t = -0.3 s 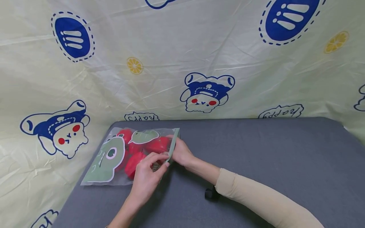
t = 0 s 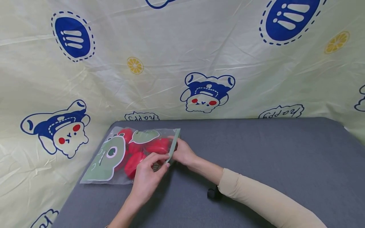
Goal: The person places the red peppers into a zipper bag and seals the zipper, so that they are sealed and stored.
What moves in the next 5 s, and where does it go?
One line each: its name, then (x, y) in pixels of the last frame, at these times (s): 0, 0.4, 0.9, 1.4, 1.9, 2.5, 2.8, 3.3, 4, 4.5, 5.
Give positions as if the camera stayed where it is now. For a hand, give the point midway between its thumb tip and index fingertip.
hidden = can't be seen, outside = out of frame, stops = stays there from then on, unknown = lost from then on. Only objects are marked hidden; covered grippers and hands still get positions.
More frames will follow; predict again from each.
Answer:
left hand: (177, 159) (177, 160) (177, 161) (171, 168) (170, 192) (175, 195) (175, 190) (174, 188) (171, 186) stops
right hand: (172, 145) (177, 146) (184, 148) (187, 160) (185, 174) (178, 184) (176, 183) (173, 183) (174, 176) (177, 171) (179, 165)

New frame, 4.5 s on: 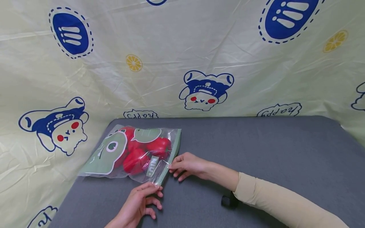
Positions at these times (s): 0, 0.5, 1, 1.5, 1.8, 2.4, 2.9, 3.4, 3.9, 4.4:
left hand: (169, 184) (167, 184) (167, 183) (168, 184) (167, 185) (166, 186) (165, 188) stops
right hand: (176, 169) (178, 163) (181, 158) (182, 155) (184, 152) (187, 146) (189, 141) (193, 135) (195, 133) unknown

